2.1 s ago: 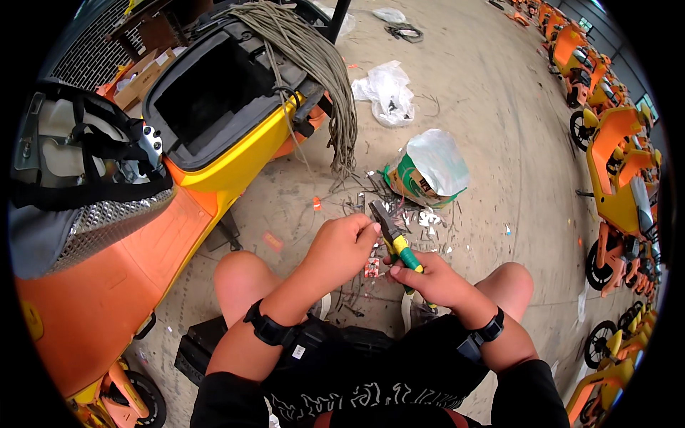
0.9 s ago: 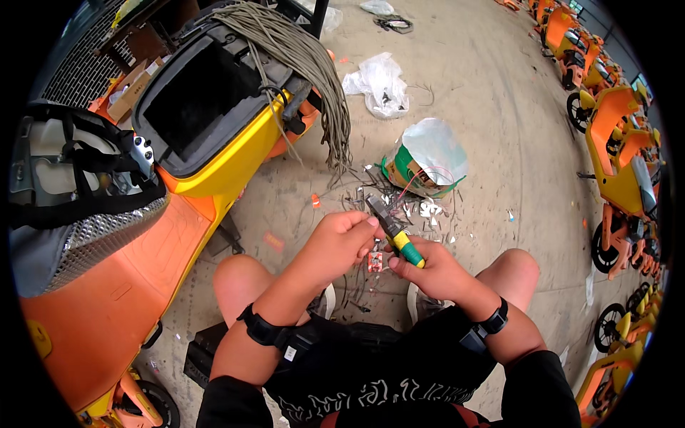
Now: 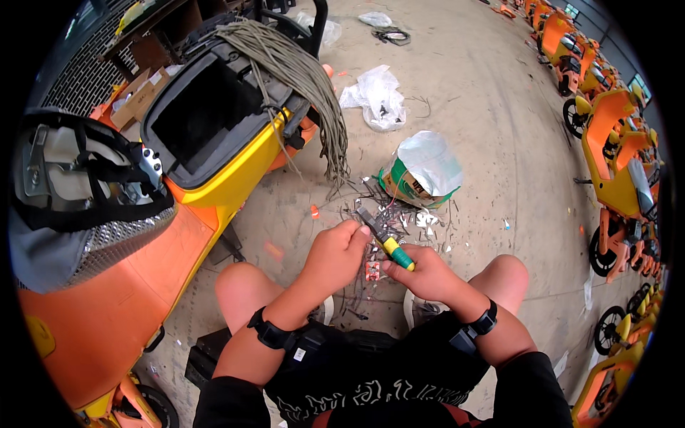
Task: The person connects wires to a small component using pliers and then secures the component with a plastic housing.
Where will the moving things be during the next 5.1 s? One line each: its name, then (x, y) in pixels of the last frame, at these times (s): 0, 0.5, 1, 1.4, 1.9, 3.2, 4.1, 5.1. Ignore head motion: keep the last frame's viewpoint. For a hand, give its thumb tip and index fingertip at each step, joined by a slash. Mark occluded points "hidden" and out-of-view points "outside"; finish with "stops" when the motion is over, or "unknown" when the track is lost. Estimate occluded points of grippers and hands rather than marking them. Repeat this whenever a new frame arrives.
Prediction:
left hand: (367, 231)/(364, 238) (364, 232)/(367, 245) (376, 237)/(366, 238) (378, 235)/(373, 245) stops
right hand: (383, 268)/(390, 272) (385, 273)/(393, 273) (395, 265)/(407, 276) (395, 268)/(401, 273) (390, 264)/(391, 251) (388, 263)/(390, 254) (387, 264)/(390, 254) (389, 266)/(394, 260)

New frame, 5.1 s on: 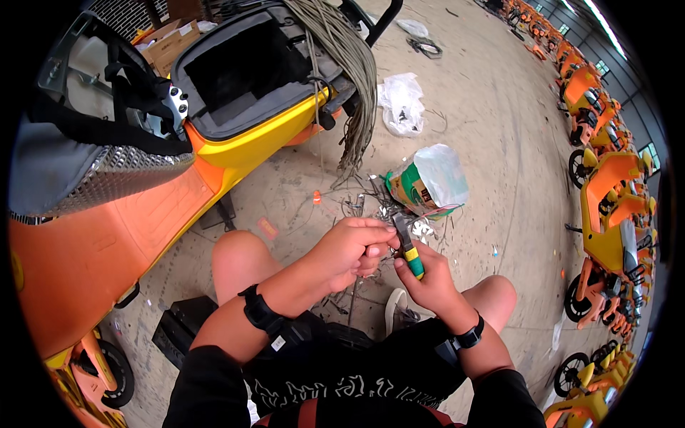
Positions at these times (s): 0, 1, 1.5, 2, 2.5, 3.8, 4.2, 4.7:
thin black cable with red wires: (390, 231) (392, 224) (388, 216) (385, 220) (395, 230) (391, 235) (389, 220) (389, 220)
left hand: (389, 230)/(392, 242) (388, 224)/(387, 237) (386, 216)/(385, 227) (383, 232)/(380, 231) (391, 228)/(395, 240) (386, 232)/(390, 245) (388, 219)/(388, 230) (386, 229)/(381, 229)
right hand: (396, 262)/(400, 258) (396, 265)/(402, 264) (397, 255)/(403, 256) (403, 268)/(408, 282) (396, 257)/(402, 249) (396, 263)/(394, 253) (393, 254)/(393, 251) (400, 267)/(405, 276)

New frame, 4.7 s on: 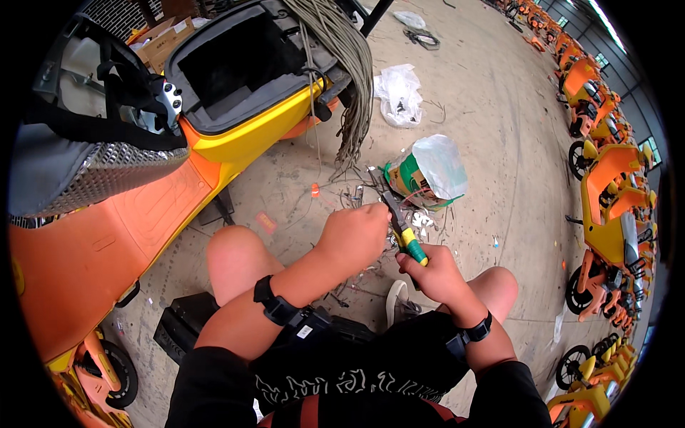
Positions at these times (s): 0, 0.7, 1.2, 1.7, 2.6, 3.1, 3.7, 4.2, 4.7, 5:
left hand: (385, 220)/(380, 220) (390, 212)/(392, 229) (387, 219)/(381, 214) (390, 212)/(383, 231) (392, 220)/(384, 216) (387, 217)/(390, 233) (392, 214)/(393, 228) (390, 223)/(385, 221) (389, 221)/(382, 222) (388, 221)/(379, 224)
right hand: (400, 259)/(406, 268) (397, 246)/(400, 239) (399, 261)/(396, 265) (399, 264)/(398, 261) (400, 258)/(397, 260) (400, 252)/(401, 241) (396, 260)/(389, 247) stops

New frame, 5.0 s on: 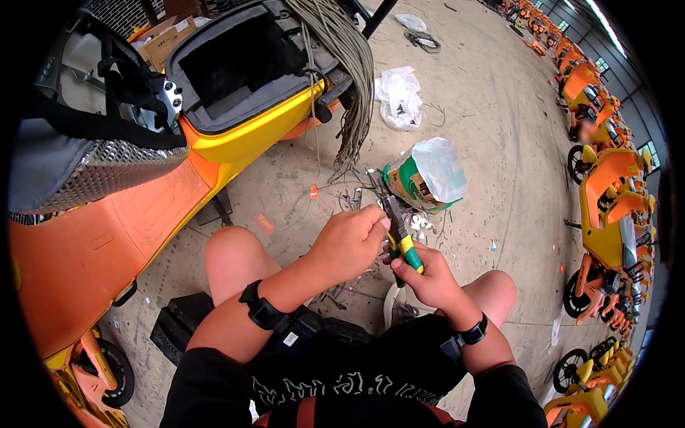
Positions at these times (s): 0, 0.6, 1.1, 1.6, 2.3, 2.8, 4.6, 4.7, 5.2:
left hand: (386, 224)/(377, 226) (384, 226)/(380, 223) (388, 227)/(393, 238) (389, 223)/(378, 222) (385, 220)/(391, 234) (392, 225)/(385, 222) (391, 225)/(379, 224) (390, 226)/(378, 229) (383, 227)/(387, 242)
right hand: (392, 263)/(387, 254) (396, 261)/(398, 261) (398, 253)/(402, 246) (397, 259)/(395, 255) (400, 254)/(400, 244) (400, 262)/(399, 258) (397, 263)/(399, 256) (397, 263)/(398, 256) (399, 260)/(400, 250)

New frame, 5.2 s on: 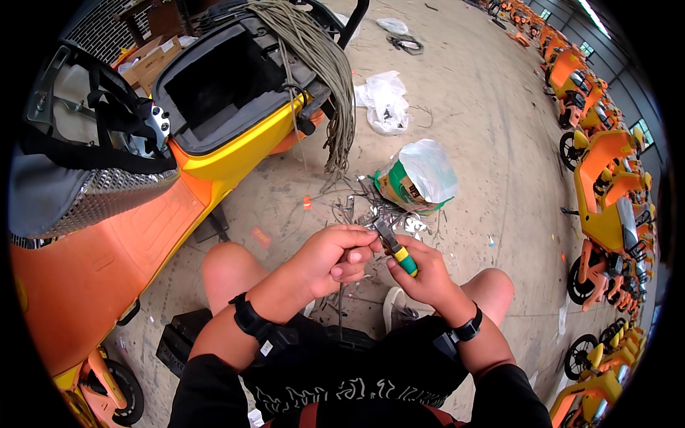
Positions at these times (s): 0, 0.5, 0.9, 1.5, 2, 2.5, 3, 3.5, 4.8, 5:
left hand: (370, 233)/(375, 247) (372, 233)/(363, 229) (373, 232)/(369, 239) (375, 225)/(374, 232) (369, 228)/(371, 245) (374, 225)/(377, 233) (373, 231)/(363, 233) (372, 234)/(364, 232) (375, 229)/(371, 234) (373, 234)/(364, 232)
right hand: (391, 263)/(391, 254) (389, 270)/(390, 267) (389, 270)/(388, 264) (389, 262)/(387, 252) (388, 267)/(386, 257) (386, 267)/(382, 257) (384, 269)/(381, 262) (384, 268)/(389, 264) (388, 264)/(394, 258) (386, 268)/(393, 270)

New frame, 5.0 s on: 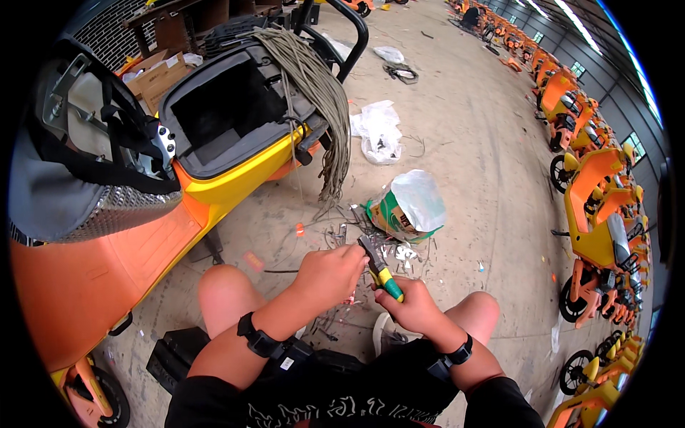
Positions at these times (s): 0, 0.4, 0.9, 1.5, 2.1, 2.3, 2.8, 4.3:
left hand: (365, 262)/(356, 259) (366, 259)/(368, 266) (367, 256)/(369, 265) (364, 261)/(357, 263) (367, 255)/(370, 263) (370, 257)/(363, 255) (369, 260)/(363, 271) (361, 248)/(362, 260)
right hand: (376, 294)/(383, 295) (379, 293)/(378, 286) (378, 290)/(378, 282) (377, 296)/(384, 299) (378, 290)/(378, 283) (380, 289)/(379, 281) (380, 293)/(382, 289) (383, 300)/(369, 293)

